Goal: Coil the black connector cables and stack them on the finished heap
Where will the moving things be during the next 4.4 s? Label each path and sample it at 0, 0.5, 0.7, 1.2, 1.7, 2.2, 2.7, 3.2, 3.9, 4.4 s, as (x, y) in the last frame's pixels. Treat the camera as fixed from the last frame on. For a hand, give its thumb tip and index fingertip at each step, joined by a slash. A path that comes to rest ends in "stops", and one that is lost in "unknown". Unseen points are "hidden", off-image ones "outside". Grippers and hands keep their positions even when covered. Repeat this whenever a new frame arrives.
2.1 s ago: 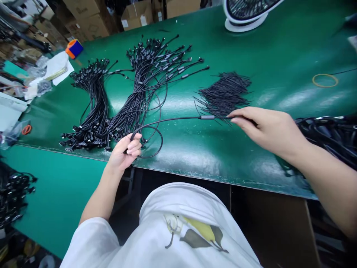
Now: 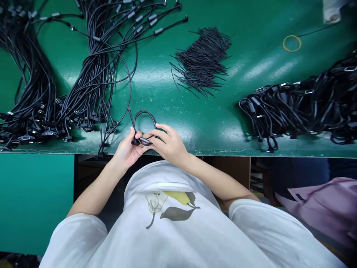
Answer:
black connector cable: (143, 127) (148, 127) (147, 132) (156, 137) (155, 139) (155, 138) (161, 141) (163, 142) (170, 136) (175, 135)
left hand: (132, 124)/(136, 138) (138, 124)/(140, 141) (152, 139)/(155, 151) (166, 157)/(168, 160) (163, 156)/(166, 150) (160, 156)/(166, 148) (165, 148)/(167, 151) (165, 142)/(163, 156) (173, 138)/(173, 143) (175, 135)/(174, 143)
right hand: (150, 147)/(145, 142) (150, 136)/(153, 113) (143, 132)/(137, 131) (141, 128)/(144, 126) (153, 130)/(146, 122) (158, 125)/(152, 126) (159, 104)/(154, 120) (168, 100)/(161, 120) (170, 101)/(171, 113) (179, 93)/(175, 113)

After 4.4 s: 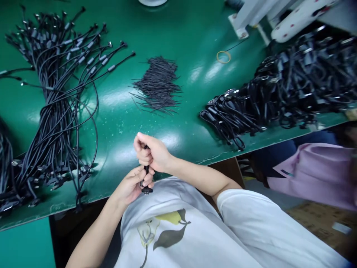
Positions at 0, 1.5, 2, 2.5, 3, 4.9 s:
black connector cable: (147, 170) (118, 158) (132, 156) (136, 184) (126, 164) hidden
black twist tie: hidden (178, 45) (129, 167) hidden hidden hidden
left hand: (148, 169)/(151, 174) (120, 163)/(128, 164) (132, 166)/(138, 158) (141, 164)/(137, 169) (126, 166)/(132, 164) (91, 168)/(93, 165)
right hand: (138, 132)/(141, 149) (183, 50)/(182, 59) (135, 177)/(134, 173) unknown

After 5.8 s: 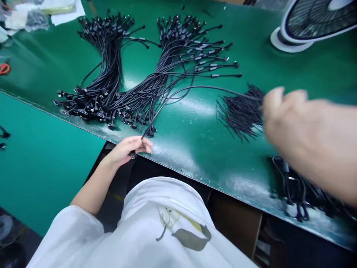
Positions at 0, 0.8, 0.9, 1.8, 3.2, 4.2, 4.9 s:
black connector cable: (187, 89) (192, 132) (182, 127) (198, 152) (210, 159) (199, 140) (207, 144)
black twist tie: hidden hidden hidden hidden hidden (268, 120) (199, 145)
left hand: (144, 140)/(151, 146) (161, 127)/(158, 138) (149, 119)/(154, 124) (198, 151)/(187, 165) (209, 161)/(199, 168) (198, 143)/(197, 146) (207, 149)/(205, 152)

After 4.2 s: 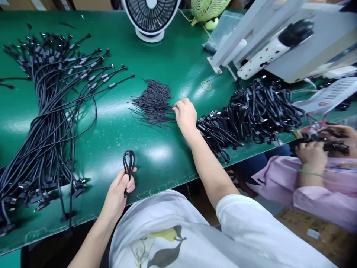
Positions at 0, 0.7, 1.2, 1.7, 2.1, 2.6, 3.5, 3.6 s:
black connector cable: (129, 166) (135, 169) (142, 183) (131, 176) (127, 167) (138, 174) (126, 171) (124, 168)
black twist tie: (171, 109) (129, 174) (130, 178) (130, 181) (132, 172) (135, 174) hidden hidden
left hand: (128, 172)/(134, 169) (136, 177)/(140, 174) (142, 197)/(136, 197) (130, 179)/(132, 185) (132, 188)/(143, 182) (131, 186)/(134, 178) (124, 172)/(135, 160) (121, 169)/(134, 156)
right hand: (175, 107)/(173, 109) (140, 183)/(140, 181) (139, 201)/(140, 193) (134, 183)/(138, 184) (128, 170)/(135, 175) (132, 174)/(136, 178) (132, 179)/(131, 171) (129, 181)/(130, 164)

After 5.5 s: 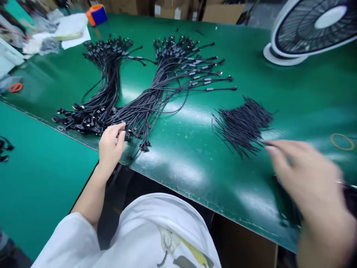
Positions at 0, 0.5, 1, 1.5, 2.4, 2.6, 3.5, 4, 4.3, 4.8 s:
black connector cable: hidden (149, 90) (156, 78) (155, 107) (178, 97) (179, 154) (181, 132) (177, 135) (193, 161) (193, 164)
left hand: (124, 132)/(126, 124) (119, 116)/(120, 117) (124, 117)/(128, 119) (116, 130)/(122, 121) (126, 139)/(132, 143) (166, 159)/(172, 158) (153, 138)/(160, 133) (163, 137)/(167, 136) (191, 166)/(190, 170) (185, 164)/(180, 176)

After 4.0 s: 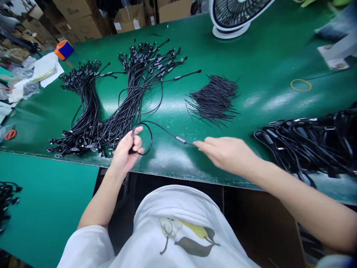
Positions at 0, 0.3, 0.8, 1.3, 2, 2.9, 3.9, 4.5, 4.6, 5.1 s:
black connector cable: (151, 128) (167, 144) (170, 148) (177, 151) (183, 158) (180, 144) (173, 143) (177, 159) (179, 161) (172, 148)
black twist tie: hidden hidden hidden hidden hidden (227, 105) (168, 146) (170, 148) stops
left hand: (136, 133)/(142, 132) (165, 149)/(169, 153) (165, 150)/(167, 162) (176, 159)/(178, 170) (184, 155)/(186, 165) (181, 147)/(177, 157) (173, 148)/(175, 146) (177, 163)/(172, 168) (178, 165)/(174, 169) (170, 150)/(173, 149)
right hand: (199, 152)/(195, 150) (171, 148)/(171, 149) (177, 133)/(172, 141) (179, 133)/(172, 142) (184, 126)/(182, 136) (233, 105)/(231, 105) (179, 151)/(180, 153) (175, 166)/(176, 165) (176, 166)/(179, 166) (175, 150)/(176, 154)

